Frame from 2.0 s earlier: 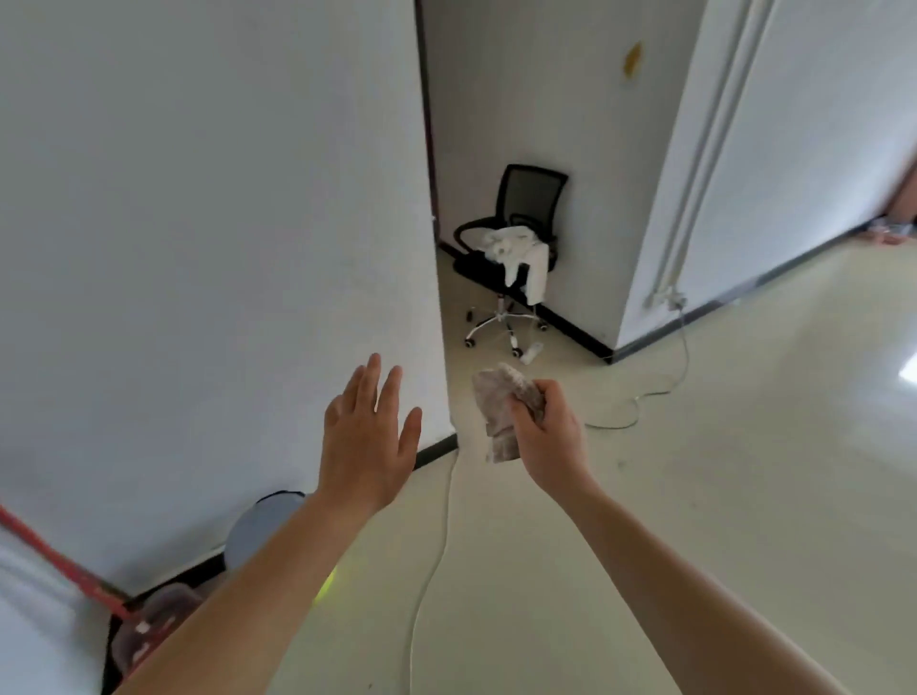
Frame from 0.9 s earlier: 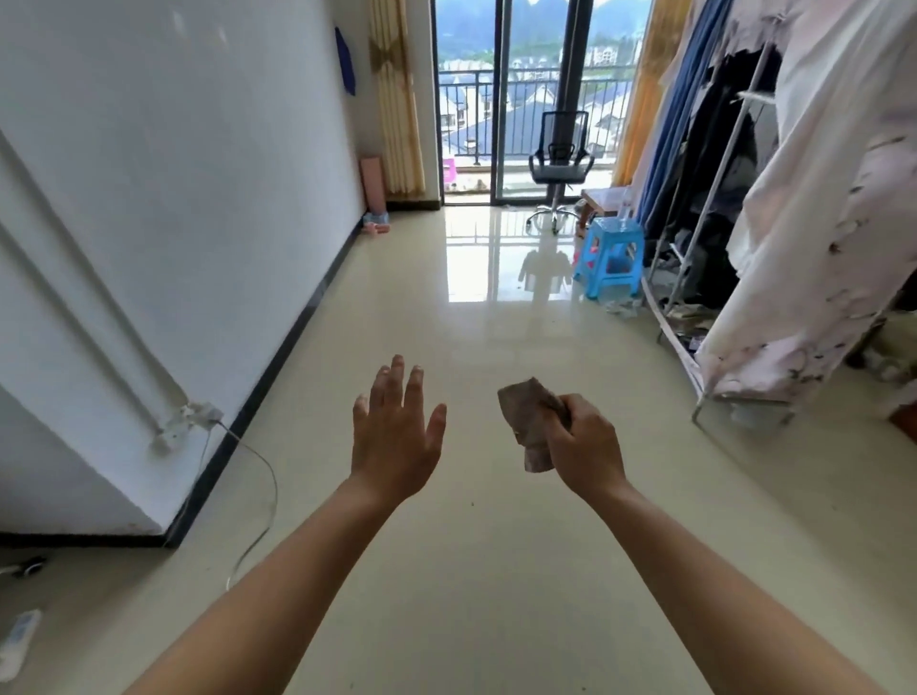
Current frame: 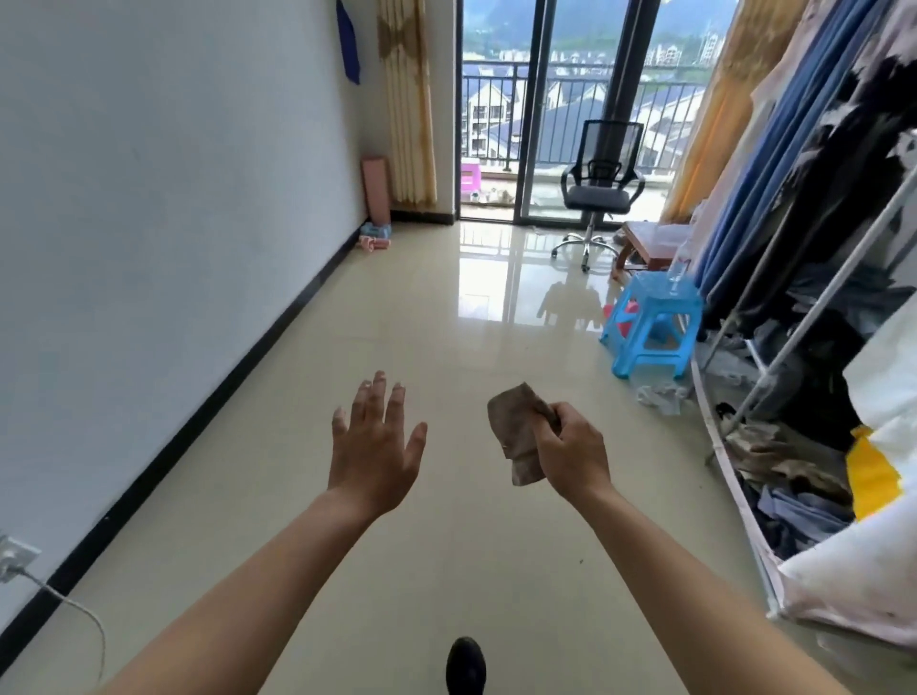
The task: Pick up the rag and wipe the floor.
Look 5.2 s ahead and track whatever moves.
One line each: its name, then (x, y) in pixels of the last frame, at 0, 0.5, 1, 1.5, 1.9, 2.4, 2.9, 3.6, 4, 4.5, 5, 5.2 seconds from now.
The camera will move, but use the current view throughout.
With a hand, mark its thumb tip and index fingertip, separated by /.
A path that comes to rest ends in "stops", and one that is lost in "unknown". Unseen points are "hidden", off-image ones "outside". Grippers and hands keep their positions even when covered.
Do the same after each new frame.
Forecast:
folded gray rag: (520, 428) (492, 277) (436, 343) (458, 470) (417, 509) (421, 546) (388, 556) (387, 505) (421, 552) (372, 531) (364, 513) (374, 550)
left hand: (421, 425)/(399, 389) (433, 282)/(411, 275) (409, 379)/(383, 382) (443, 501)/(424, 510) (413, 552)/(398, 562) (391, 585)/(377, 590) (379, 599)/(361, 591) (381, 600)/(362, 594) (381, 599)/(364, 595) (378, 590)/(364, 592) (340, 574)/(325, 575) (340, 576)/(325, 575)
right hand: (537, 416)/(534, 428) (499, 269)/(498, 279) (438, 337)/(439, 341) (459, 471)/(455, 472) (420, 507)/(420, 510) (437, 550)/(428, 553) (403, 558)/(390, 567) (397, 514)/(385, 515) (437, 551)/(427, 561) (381, 542)/(369, 544) (368, 529)/(356, 524) (389, 558)/(375, 562)

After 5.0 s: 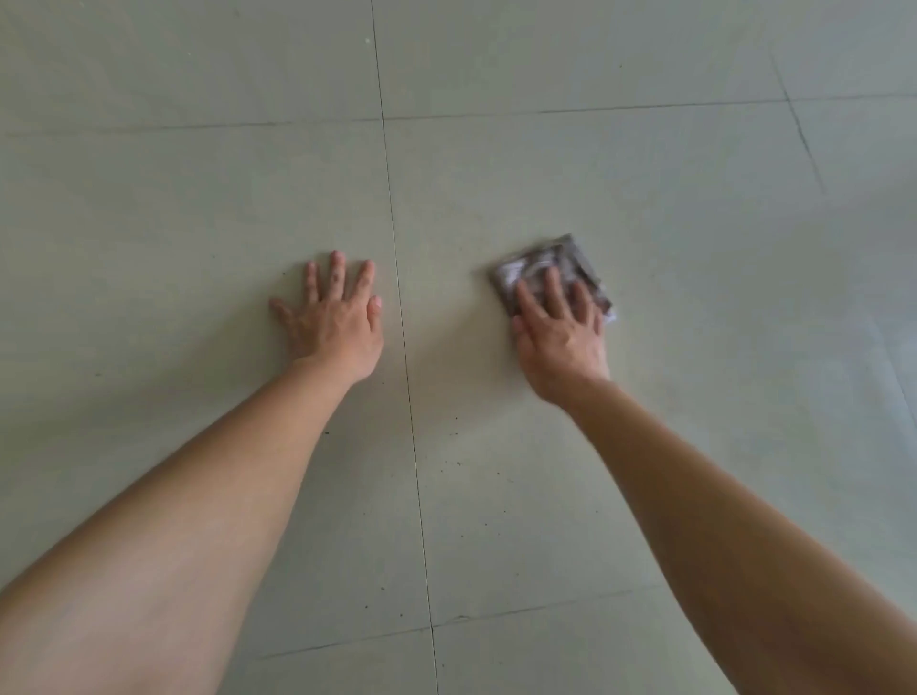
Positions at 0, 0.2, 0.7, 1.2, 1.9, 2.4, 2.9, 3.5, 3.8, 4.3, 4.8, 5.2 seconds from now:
folded gray rag: (553, 287) (460, 364) (478, 311) (463, 310) (532, 151) (564, 107) (576, 169) (619, 277) (628, 340) (769, 359) (693, 437) (684, 460)
left hand: (373, 296)/(364, 257) (370, 298)/(366, 259) (365, 301)/(365, 259) (361, 261)/(345, 228) (358, 263)/(345, 229) (357, 262)/(341, 232) (356, 263)/(342, 231) (360, 263)/(345, 232) (392, 257)/(366, 218) (511, 307)/(502, 270) stops
right hand: (515, 317)/(517, 279) (452, 420)/(432, 380) (478, 354)/(453, 323) (475, 360)/(444, 332) (506, 176)/(502, 153) (537, 122)/(538, 99) (573, 206)/(558, 185) (621, 312)/(603, 286) (608, 382)/(599, 355) (749, 385)/(745, 362) (685, 490)/(677, 449) (635, 493)/(651, 459)

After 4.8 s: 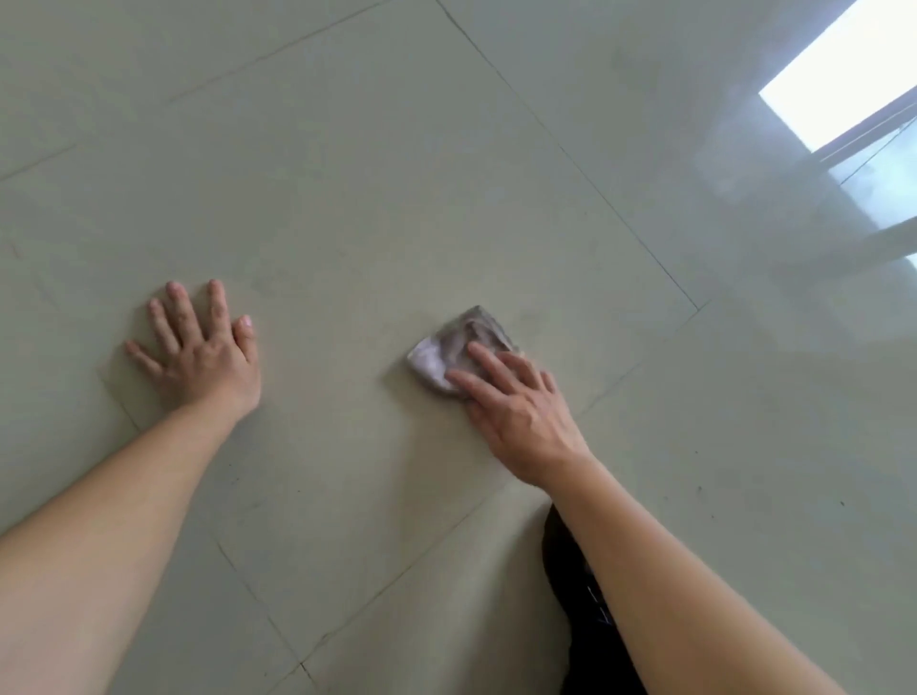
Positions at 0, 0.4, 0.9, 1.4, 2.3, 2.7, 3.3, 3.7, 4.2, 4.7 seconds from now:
folded gray rag: (461, 354) (463, 378) (694, 282) (482, 225) (586, 161) (312, 185) (276, 140) (453, 10) (302, 35) (98, 160)
left hand: (238, 322)/(209, 289) (238, 320)/(208, 288) (238, 319)/(208, 289) (239, 319)/(212, 291) (241, 247)/(203, 215) (246, 245)/(215, 221) (251, 250)/(219, 231) (253, 251)/(219, 228) (252, 250)/(218, 227) (250, 251)/(225, 243)
right hand: (473, 404)/(456, 371) (430, 434)/(438, 392) (661, 291)/(671, 280) (479, 267)/(477, 234) (560, 176)/(574, 160) (311, 231)/(294, 209) (270, 187)/(257, 162) (432, 33)/(440, 18) (316, 69)/(303, 48) (128, 197)/(105, 196)

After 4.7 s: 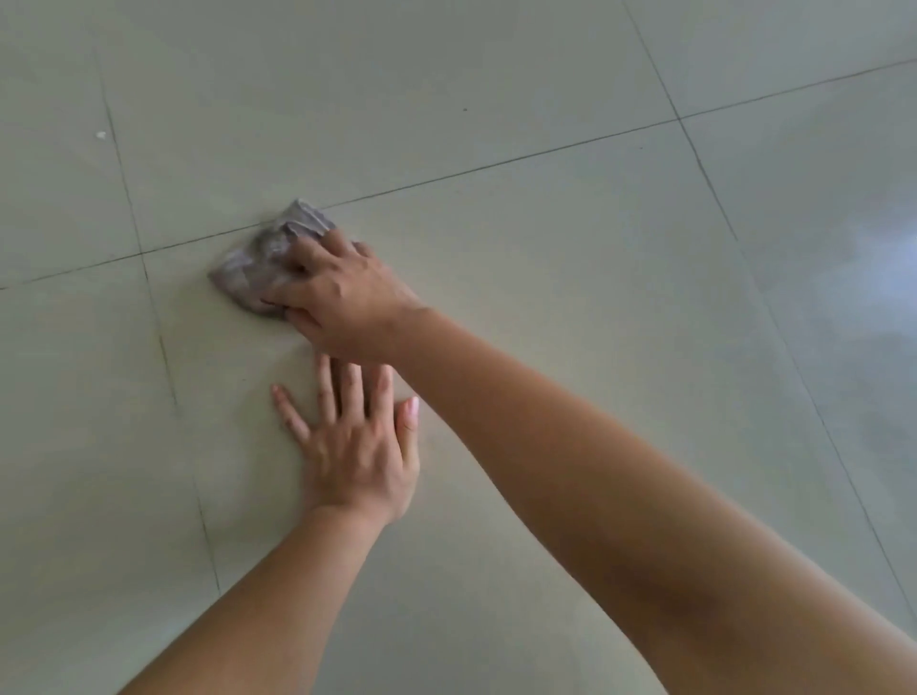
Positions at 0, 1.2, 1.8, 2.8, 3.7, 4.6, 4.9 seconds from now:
folded gray rag: (277, 261) (597, 672) outside (895, 462) outside (805, 280) outside
left hand: (403, 402)/(373, 368) (492, 576)/(496, 508) (893, 632)/(854, 568) (783, 386)/(774, 327) (781, 364)/(769, 317) (731, 266)/(704, 227) (725, 267)/(692, 224)
right hand: (294, 310)/(269, 296) outside/(576, 694) outside (913, 523)/(874, 470) outside/(916, 271) (805, 338)/(772, 300) (906, 210)/(909, 177)

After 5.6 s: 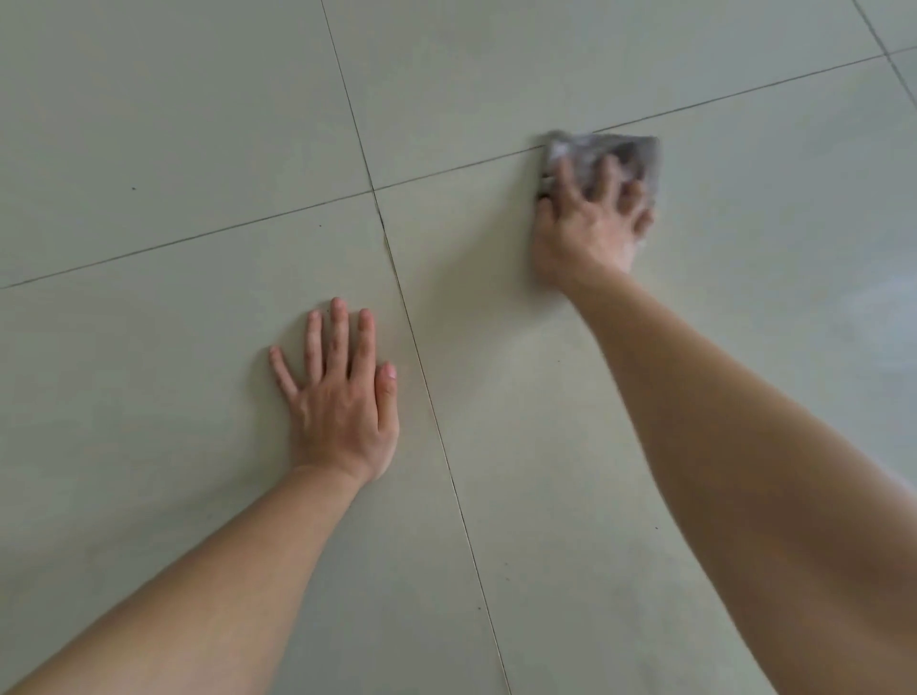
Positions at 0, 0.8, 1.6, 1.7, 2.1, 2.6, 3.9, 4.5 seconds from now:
folded gray rag: (599, 175) (665, 255) (742, 475) (690, 530) (778, 617) outside outside (825, 459)
left hand: (384, 364)/(360, 315) (384, 367)/(361, 318) (387, 360)/(355, 314) (394, 365)/(355, 314) (663, 457)/(670, 402) (660, 462)/(665, 405) (656, 460)/(656, 407) (661, 455)/(649, 398)
right hand: (546, 202)/(563, 161) (616, 294)/(635, 246) (700, 539)/(698, 472) (674, 609)/(657, 535) outside/(754, 618) (901, 458)/outside outside (805, 522)/(783, 463)

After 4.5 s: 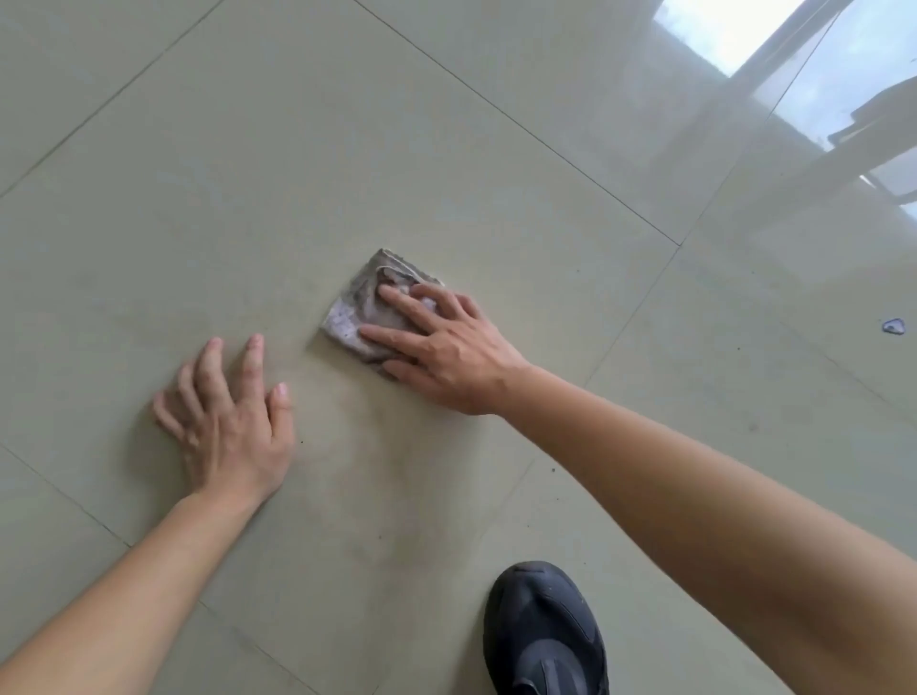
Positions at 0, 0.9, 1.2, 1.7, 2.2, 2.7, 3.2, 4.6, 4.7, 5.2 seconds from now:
folded gray rag: (384, 308) (427, 95) (287, 123) outside outside (214, 107) (33, 229) (544, 342) (560, 352) outside
left hand: (275, 386)/(250, 346) (167, 272)/(118, 247) (168, 272)/(120, 249) (169, 274)/(120, 250) (171, 275)/(121, 253) (170, 270)/(126, 248) (83, 370)/(10, 361) (349, 468)/(319, 424) (349, 475)/(320, 428) unknown
right hand: (391, 364)/(370, 329) (400, 131)/(410, 91) (267, 169)/(256, 130) (317, 4)/outside outside (230, 157)/(201, 124) (28, 288)/outside (530, 384)/(520, 339) (544, 395)/(539, 347) unknown

